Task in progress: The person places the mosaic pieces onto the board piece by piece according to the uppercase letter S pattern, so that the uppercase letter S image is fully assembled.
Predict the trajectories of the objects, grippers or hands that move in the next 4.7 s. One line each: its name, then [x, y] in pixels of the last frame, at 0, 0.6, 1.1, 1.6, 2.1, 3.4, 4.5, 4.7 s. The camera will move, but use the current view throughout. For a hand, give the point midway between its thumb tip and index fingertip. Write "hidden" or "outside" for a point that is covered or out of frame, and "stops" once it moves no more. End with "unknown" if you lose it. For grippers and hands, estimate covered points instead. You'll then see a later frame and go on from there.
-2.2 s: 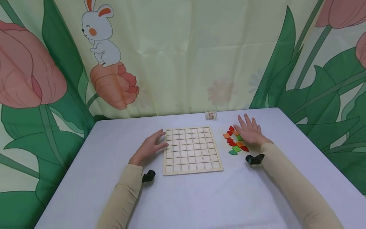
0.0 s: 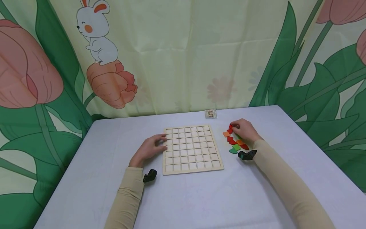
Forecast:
red quarter-circle mosaic piece: [231, 127] [230, 126] [225, 124] [205, 130] [199, 133] [194, 134] stops
right hand: [233, 127] [232, 127] [225, 125] [206, 132] [200, 133] [195, 135] stops

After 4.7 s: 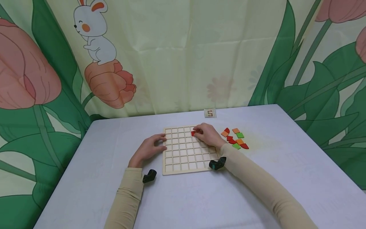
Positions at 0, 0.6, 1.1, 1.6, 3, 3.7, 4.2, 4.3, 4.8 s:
orange square mosaic piece: [236, 130] [236, 130] [236, 130] [235, 131] [235, 129] [211, 125] [194, 132] [193, 132] [190, 135]
right hand: [196, 132] [224, 128] [241, 129] [236, 130] [235, 127] [213, 125] [195, 132] [195, 132] [191, 134]

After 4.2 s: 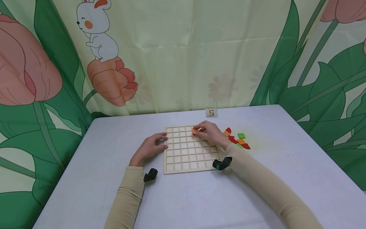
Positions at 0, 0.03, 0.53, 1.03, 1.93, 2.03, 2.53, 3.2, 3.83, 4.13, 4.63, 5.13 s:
right hand: [197, 131] [196, 131] [192, 134] [190, 133] [190, 133] [190, 134] [190, 134] [190, 133] [190, 132] [200, 127] [230, 124] [236, 130]

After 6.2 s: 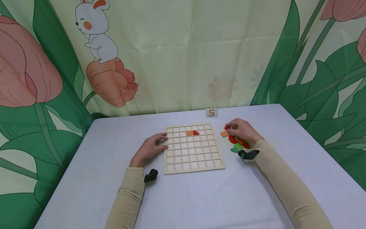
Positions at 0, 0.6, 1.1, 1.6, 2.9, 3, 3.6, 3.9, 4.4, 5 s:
red quarter-circle mosaic piece: [227, 128] [225, 126] [224, 124] [222, 127] [183, 133] stops
right hand: [228, 129] [228, 127] [224, 126] [223, 127] [183, 135] [183, 135] [183, 135] [184, 135] [185, 135] [198, 128]

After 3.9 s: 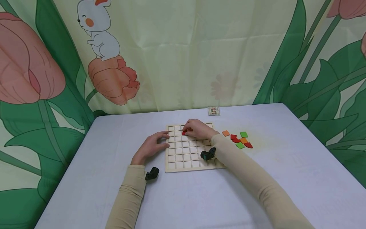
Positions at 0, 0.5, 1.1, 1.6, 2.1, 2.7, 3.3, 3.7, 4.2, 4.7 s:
green square mosaic piece: [244, 134] [244, 134] [244, 134] [244, 134] [244, 134] [243, 133] [244, 131] [239, 126] [205, 133] [188, 137]
right hand: [185, 134] [186, 133] [200, 127] [226, 128] [248, 133] [245, 132] [245, 132] [240, 127] [206, 134] [188, 138]

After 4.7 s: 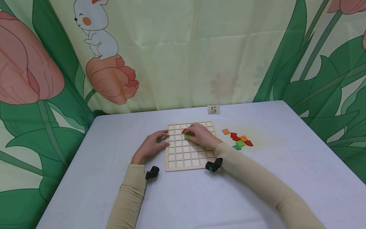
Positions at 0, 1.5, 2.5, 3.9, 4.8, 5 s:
right hand: [188, 137] [186, 136] [230, 130] [245, 140] stops

